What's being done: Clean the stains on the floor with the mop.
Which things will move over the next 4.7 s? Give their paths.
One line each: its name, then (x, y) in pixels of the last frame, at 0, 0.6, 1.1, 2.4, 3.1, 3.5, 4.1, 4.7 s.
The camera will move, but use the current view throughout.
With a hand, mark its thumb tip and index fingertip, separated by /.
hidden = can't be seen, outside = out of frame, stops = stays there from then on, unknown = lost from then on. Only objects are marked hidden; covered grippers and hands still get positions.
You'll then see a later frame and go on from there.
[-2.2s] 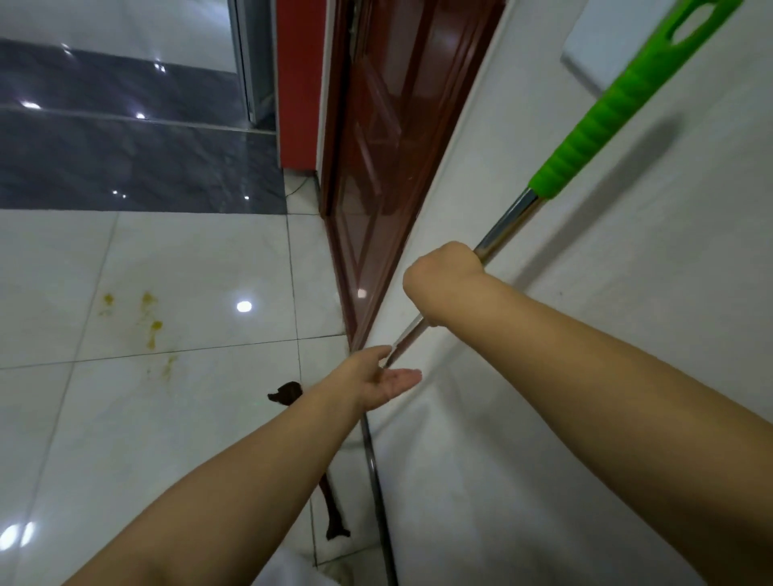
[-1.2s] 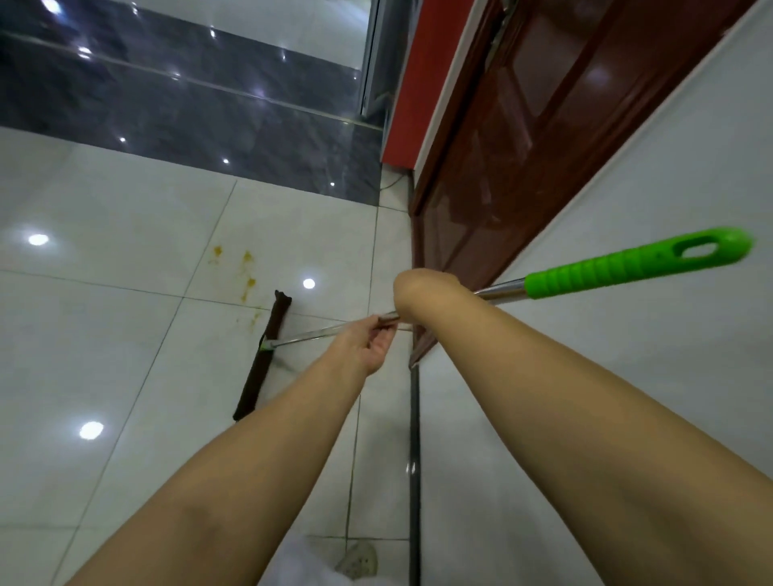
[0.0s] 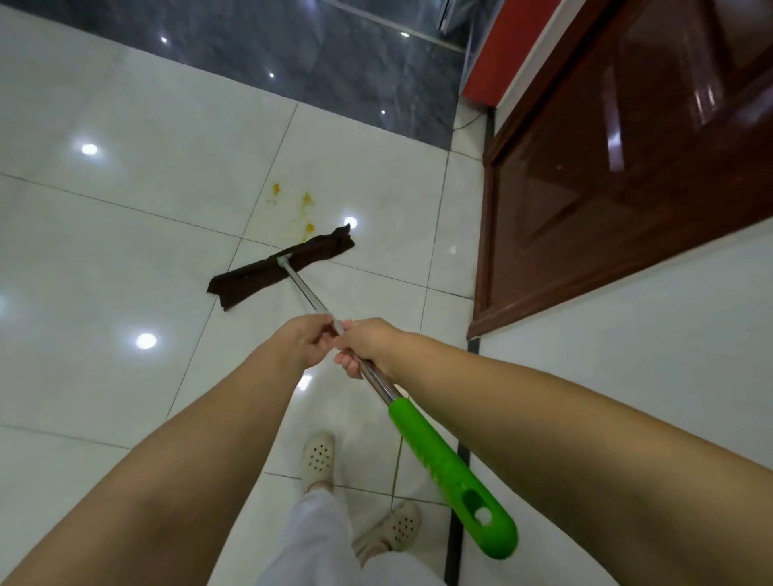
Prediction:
flat mop with green grip and brown cloth: (336, 326) (330, 300) (348, 322) (401, 143) (397, 100) (407, 52) outside outside
left hand: (331, 324)/(339, 325) (329, 298)/(335, 300) (349, 322)/(354, 320) (387, 167)/(393, 158) (387, 123)/(389, 117) (392, 76)/(400, 66) (396, 17)/(398, 2) (434, 10)/outside
right hand: (336, 347)/(330, 343) (333, 308)/(339, 300) (350, 326)/(356, 332) (410, 142)/(422, 131) (410, 98)/(418, 83) (423, 39)/(431, 24) outside outside

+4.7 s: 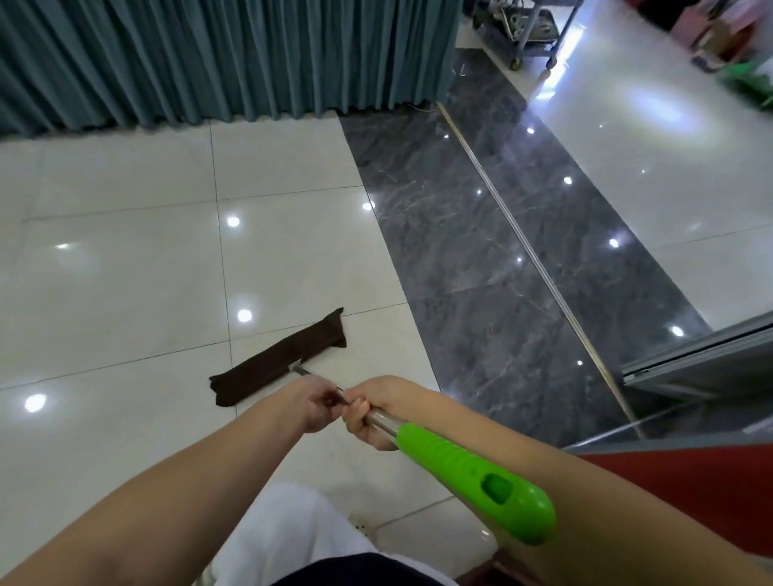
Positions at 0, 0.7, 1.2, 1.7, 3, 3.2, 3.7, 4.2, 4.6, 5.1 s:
flat mop with green grip and brown cloth: (339, 394) (323, 352) (291, 271) (277, 250) (468, 273) (447, 274) (352, 304) (323, 332) (400, 332) (510, 289)
left hand: (337, 402)/(342, 398) (321, 360)/(324, 358) (285, 284)/(287, 280) (273, 256)/(277, 254) (449, 292)/(470, 281) (430, 290)/(438, 285) (337, 317)/(349, 307) (313, 342)/(322, 331) (388, 343)/(395, 331) (494, 301)/(504, 290)
right hand: (343, 405)/(345, 403) (325, 361)/(326, 357) (294, 279)/(296, 262) (274, 238)/(270, 235) (475, 273)/(483, 261) (458, 270)/(465, 259) (365, 300)/(364, 283) (337, 334)/(328, 320) (418, 326)/(403, 322) (528, 284)/(523, 277)

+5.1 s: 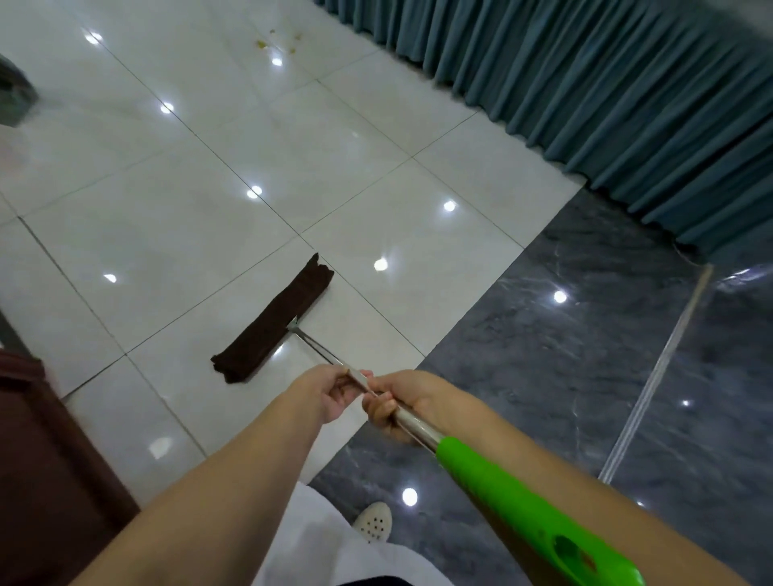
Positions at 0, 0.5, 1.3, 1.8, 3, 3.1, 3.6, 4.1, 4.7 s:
flat mop with green grip and brown cloth: (358, 378) (434, 408) (417, 379) (347, 272) (305, 105) (306, 93) (295, 49) (256, 2) (265, 7)
left hand: (350, 377)/(364, 378) (419, 400)/(439, 409) (411, 369)/(417, 379) (354, 275)/(351, 274) (309, 122)/(312, 119) (309, 111)/(313, 107) (298, 71)/(302, 66) (265, 26)/(267, 23) (270, 29)/(271, 26)
right hand: (364, 389)/(366, 377) (446, 429)/(451, 418) (419, 386)/(415, 390) (343, 267)/(340, 262) (299, 92)/(301, 84) (301, 83)/(300, 74) (290, 28)/(287, 23) outside outside

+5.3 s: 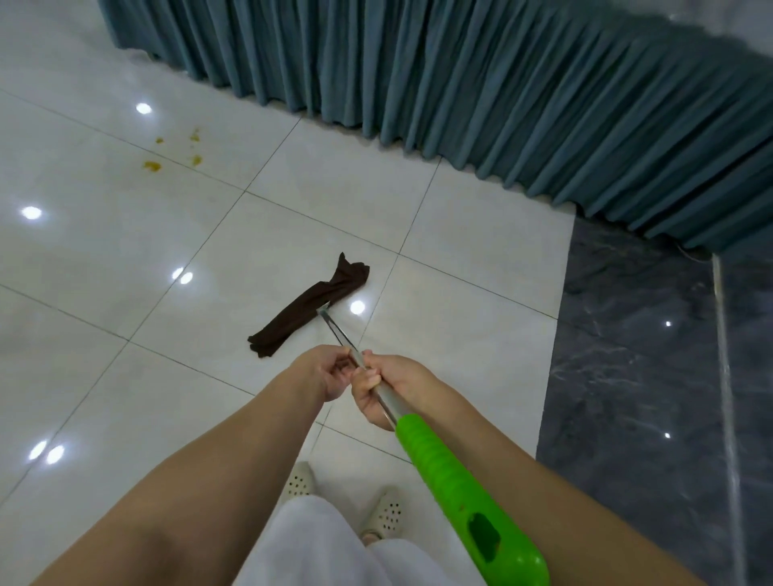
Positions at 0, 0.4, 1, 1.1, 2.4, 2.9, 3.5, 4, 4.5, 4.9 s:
flat mop with green grip and brown cloth: (359, 359) (471, 386) (499, 380) (486, 366) (283, 97) (261, 13) outside outside outside outside
left hand: (354, 354)/(359, 358) (454, 384)/(463, 386) (477, 379)/(486, 380) (464, 363)/(473, 366) (282, 122)/(284, 111) (263, 43)/(264, 31) outside outside outside outside
right hand: (357, 357)/(359, 361) (482, 396)/(485, 395) (506, 397)/(521, 394) (492, 378)/(503, 376) (283, 83)/(288, 76) outside outside outside outside outside

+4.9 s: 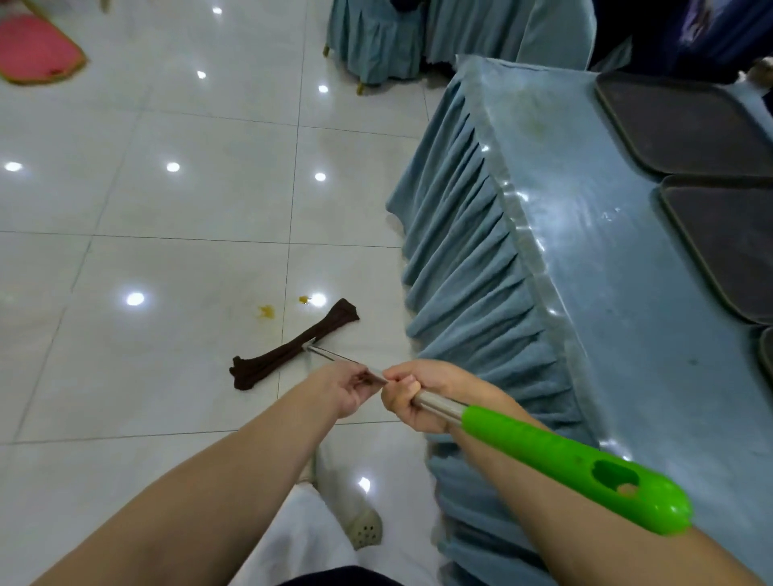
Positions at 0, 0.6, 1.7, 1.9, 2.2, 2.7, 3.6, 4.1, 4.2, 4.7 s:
flat mop with green grip and brown cloth: (377, 376) (291, 267) (383, 397) (421, 432) (448, 466) (393, 439) (236, 294) (269, 307) (288, 316) (372, 425)
left hand: (367, 374)/(375, 376) (286, 276)/(287, 271) (369, 391)/(386, 394) (400, 423)/(413, 427) (426, 451)/(439, 457) (380, 427)/(388, 432) (236, 299)/(242, 297) (271, 308)/(277, 307) (289, 317)/(296, 316) (363, 415)/(377, 417)
right hand: (379, 381)/(376, 383) (285, 265)/(288, 264) (393, 411)/(400, 397) (424, 441)/(441, 454) (454, 475)/(471, 494) (397, 453)/(410, 465) (234, 304)/(239, 286) (265, 307)/(272, 291) (285, 318)/(293, 303) (369, 438)/(383, 426)

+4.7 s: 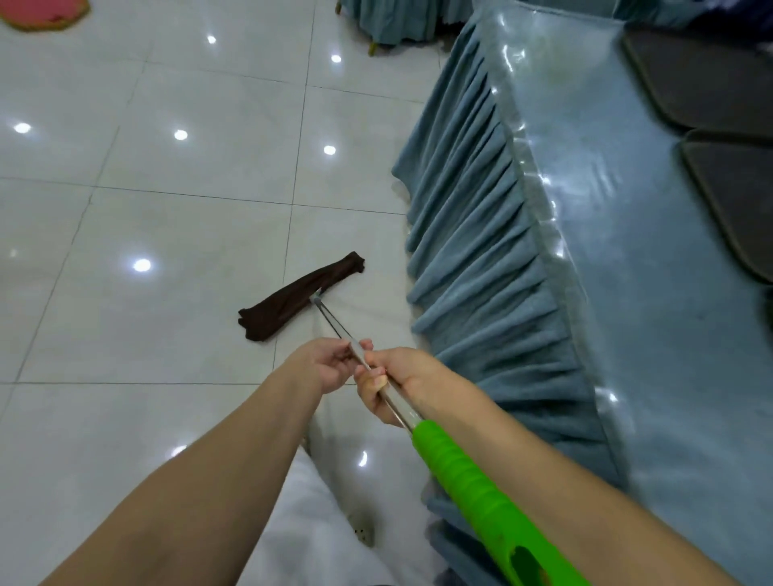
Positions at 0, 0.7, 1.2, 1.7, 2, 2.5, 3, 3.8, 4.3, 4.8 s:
flat mop with green grip and brown cloth: (359, 353) (335, 485) (273, 444) (188, 292) (171, 218) (178, 136) (147, 73) outside outside outside
left hand: (352, 349)/(365, 349) (331, 467)/(340, 472) (272, 429)/(284, 431) (197, 298)/(201, 297) (185, 235)/(191, 230) (185, 157)/(201, 157) (154, 94)/(159, 84) outside outside outside
right hand: (354, 361)/(368, 346) (346, 518)/(348, 496) (270, 481)/(266, 457) (169, 305)/(166, 278) (156, 217)/(158, 196) (171, 128)/(170, 114) (153, 67)/(140, 55) outside outside outside

